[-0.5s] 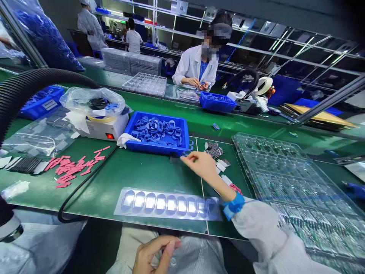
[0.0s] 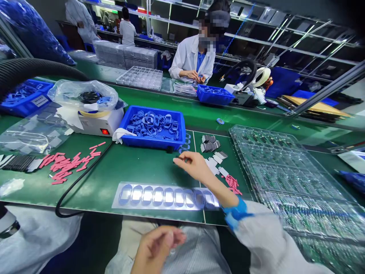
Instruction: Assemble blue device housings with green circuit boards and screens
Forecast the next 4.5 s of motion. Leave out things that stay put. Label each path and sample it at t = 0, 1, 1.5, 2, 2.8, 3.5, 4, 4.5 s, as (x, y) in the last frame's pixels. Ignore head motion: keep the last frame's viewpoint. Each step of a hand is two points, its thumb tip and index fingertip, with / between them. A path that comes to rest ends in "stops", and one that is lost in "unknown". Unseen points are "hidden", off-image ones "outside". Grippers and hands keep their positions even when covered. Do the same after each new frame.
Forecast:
small thin screen cover piece: (175, 161) (213, 243) (221, 246) (226, 244) (225, 247) (224, 251) (227, 252) (217, 230)
left hand: (170, 225)/(182, 226) (219, 255)/(223, 241) (227, 259)/(227, 240) (232, 253)/(229, 235) (222, 241)/(220, 231) outside/(230, 243) outside/(236, 239) (228, 245)/(220, 227)
right hand: (174, 162)/(179, 168) (220, 231)/(219, 239) (228, 234)/(228, 241) (235, 242)/(234, 249) (222, 245)/(218, 227) (232, 242)/(232, 248) (234, 242)/(236, 250) (252, 237)/(251, 239)

